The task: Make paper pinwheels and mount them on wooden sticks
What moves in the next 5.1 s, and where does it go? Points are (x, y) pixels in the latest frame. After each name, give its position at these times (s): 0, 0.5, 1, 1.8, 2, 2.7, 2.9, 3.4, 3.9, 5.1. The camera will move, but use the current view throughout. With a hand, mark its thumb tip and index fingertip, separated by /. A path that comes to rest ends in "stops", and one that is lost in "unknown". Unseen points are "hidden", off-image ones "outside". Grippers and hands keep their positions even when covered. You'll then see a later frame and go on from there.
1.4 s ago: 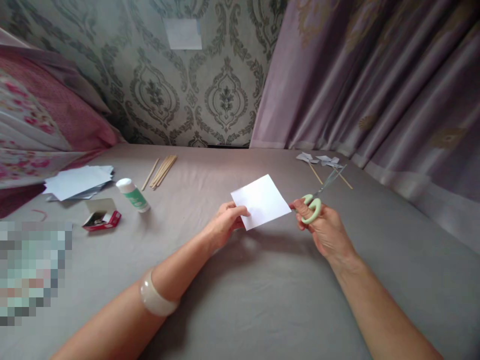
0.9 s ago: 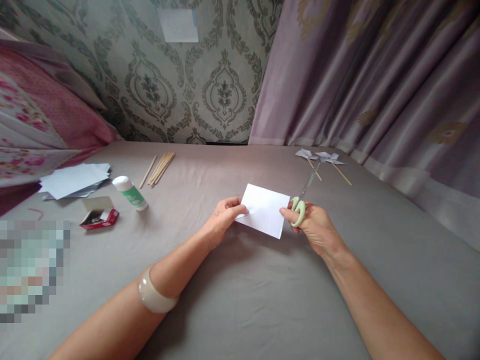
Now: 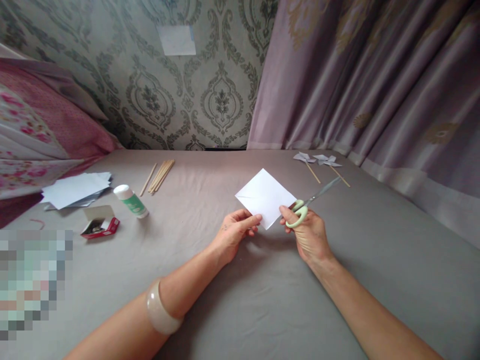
white paper square: (265, 198) (241, 184) (240, 184) (241, 184) (241, 184) (240, 183) (240, 184) (242, 184) (246, 187) (250, 199)
green-handled scissors: (306, 204) (281, 215) (266, 233) (266, 230) (266, 230) (265, 229) (265, 229) (265, 229) (266, 227) (264, 231)
left hand: (265, 217)/(259, 221) (249, 201)/(241, 207) (248, 201)/(242, 206) (249, 202)/(244, 206) (249, 202)/(245, 206) (248, 202)/(244, 206) (249, 201)/(244, 207) (251, 202)/(245, 208) stops
right hand: (279, 208)/(287, 214) (276, 214)/(270, 232) (256, 237)/(267, 260) (256, 239)/(267, 254) (255, 239)/(266, 253) (253, 241)/(270, 253) (253, 240)/(272, 253) (252, 240)/(268, 252) (253, 237)/(269, 252) (254, 245)/(263, 255)

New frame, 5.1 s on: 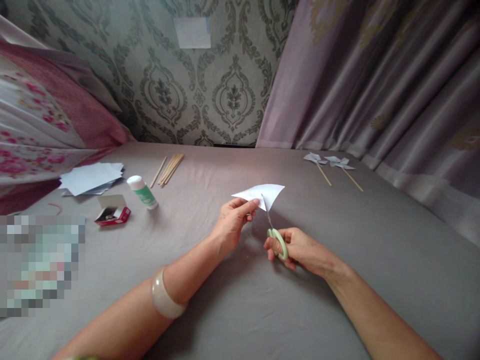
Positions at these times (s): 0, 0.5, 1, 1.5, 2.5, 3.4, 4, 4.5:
white paper square: (259, 196) (241, 176) (272, 203) (271, 205) (250, 179) (257, 179) (256, 179) (255, 174)
green-handled scissors: (272, 230) (282, 225) (307, 203) (305, 208) (290, 212) (276, 226) (277, 224) (274, 219)
left hand: (262, 203)/(256, 208) (248, 194)/(243, 195) (253, 212)/(255, 212) (254, 210)/(250, 212) (254, 194)/(248, 199) (259, 196)/(252, 203) (259, 197)/(252, 203) (258, 191)/(252, 197)
right hand: (262, 243)/(269, 254) (277, 228)/(274, 243) (307, 203)/(298, 216) (288, 218)/(291, 223) (299, 208)/(279, 232) (276, 230)/(271, 251) (274, 230)/(272, 249) (269, 221)/(269, 241)

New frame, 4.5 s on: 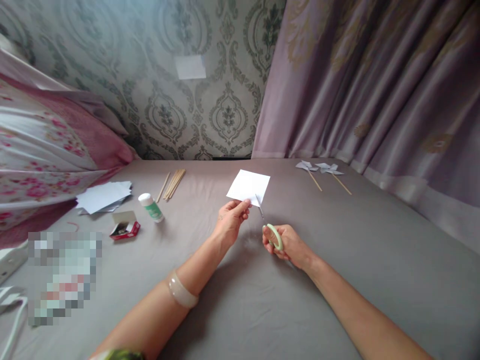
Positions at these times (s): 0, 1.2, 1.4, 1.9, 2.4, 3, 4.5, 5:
white paper square: (249, 187) (234, 177) (236, 176) (239, 175) (239, 175) (241, 182) (252, 186) (230, 176)
green-handled scissors: (267, 225) (249, 206) (250, 207) (252, 208) (252, 209) (277, 190) (277, 189) (258, 203)
left hand: (253, 202)/(248, 207) (238, 187)/(233, 193) (239, 188)/(234, 194) (240, 189)/(236, 194) (240, 189)/(235, 194) (233, 195)/(233, 193) (254, 199)/(250, 201) (236, 188)/(231, 193)
right hand: (262, 227)/(265, 245) (240, 208)/(250, 221) (241, 209)/(251, 223) (243, 210)/(254, 225) (241, 212)/(250, 227) (271, 186)/(265, 197) (263, 193)/(265, 202) (252, 201)/(251, 219)

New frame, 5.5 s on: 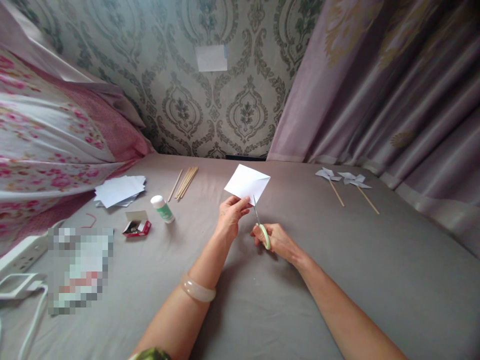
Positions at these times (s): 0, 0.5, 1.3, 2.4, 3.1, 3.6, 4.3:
green-handled scissors: (260, 225) (260, 223) (260, 222) (265, 222) (264, 221) (264, 220) (286, 235)
left hand: (252, 197)/(246, 201) (252, 197)/(248, 200) (252, 196)/(248, 199) (258, 199)/(253, 203) (257, 199)/(253, 203) (257, 200)/(253, 203) (243, 202)/(238, 204)
right hand: (251, 227)/(257, 245) (252, 226)/(258, 243) (251, 226)/(259, 240) (253, 224)/(262, 238) (254, 223)/(264, 239) (253, 223)/(264, 239) (278, 246)/(297, 254)

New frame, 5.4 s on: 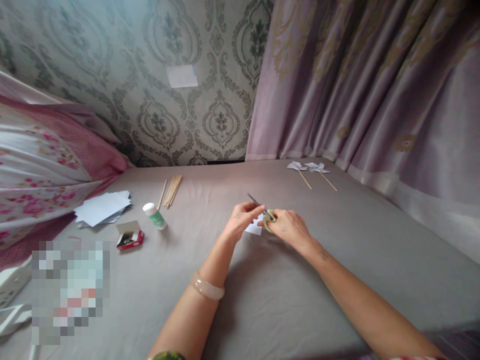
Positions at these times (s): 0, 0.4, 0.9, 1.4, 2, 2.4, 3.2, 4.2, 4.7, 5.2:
green-handled scissors: (264, 210) (256, 214) (285, 209) (312, 217) stops
green and white glue stick: (155, 216) (155, 216) (155, 216) (155, 216) (155, 216) (155, 216) (155, 216) (155, 216) (232, 209) (252, 213)
left hand: (264, 206)/(262, 210) (263, 208)/(259, 215) (240, 204)/(240, 206) (236, 219)/(235, 219) (238, 223)/(237, 224) (239, 223)/(237, 223) (240, 221)/(236, 227) (163, 216)/(158, 221) (231, 211)/(228, 209) (259, 215)/(257, 214)
right hand: (263, 220)/(270, 222) (259, 228)/(258, 227) (288, 216)/(290, 213) (289, 219)/(288, 220) (263, 224)/(259, 213) (258, 229)/(249, 222) (250, 239)/(246, 224) (269, 214)/(261, 209) (266, 213)/(260, 211) (255, 222)/(255, 212)

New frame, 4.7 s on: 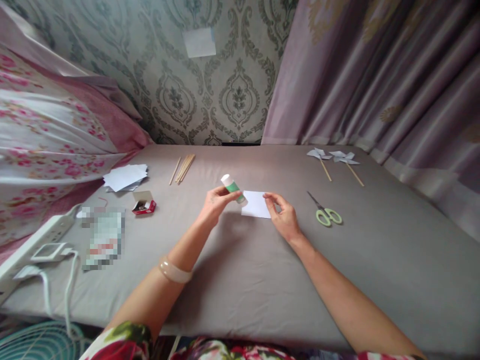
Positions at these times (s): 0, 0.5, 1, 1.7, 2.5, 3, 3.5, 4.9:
green and white glue stick: (234, 190) (255, 196) (272, 189) (257, 191) (254, 192) (257, 192) (254, 191) (259, 192)
left hand: (233, 192)/(232, 190) (262, 199)/(261, 199) (247, 205)/(250, 205) (247, 208)/(251, 209) stops
right hand: (270, 198)/(265, 196) (257, 206)/(260, 197) (277, 189)/(280, 185) (256, 190)/(255, 182) (257, 191)/(250, 179) (257, 191)/(261, 185) (260, 190)/(251, 184) (254, 190)/(268, 189)

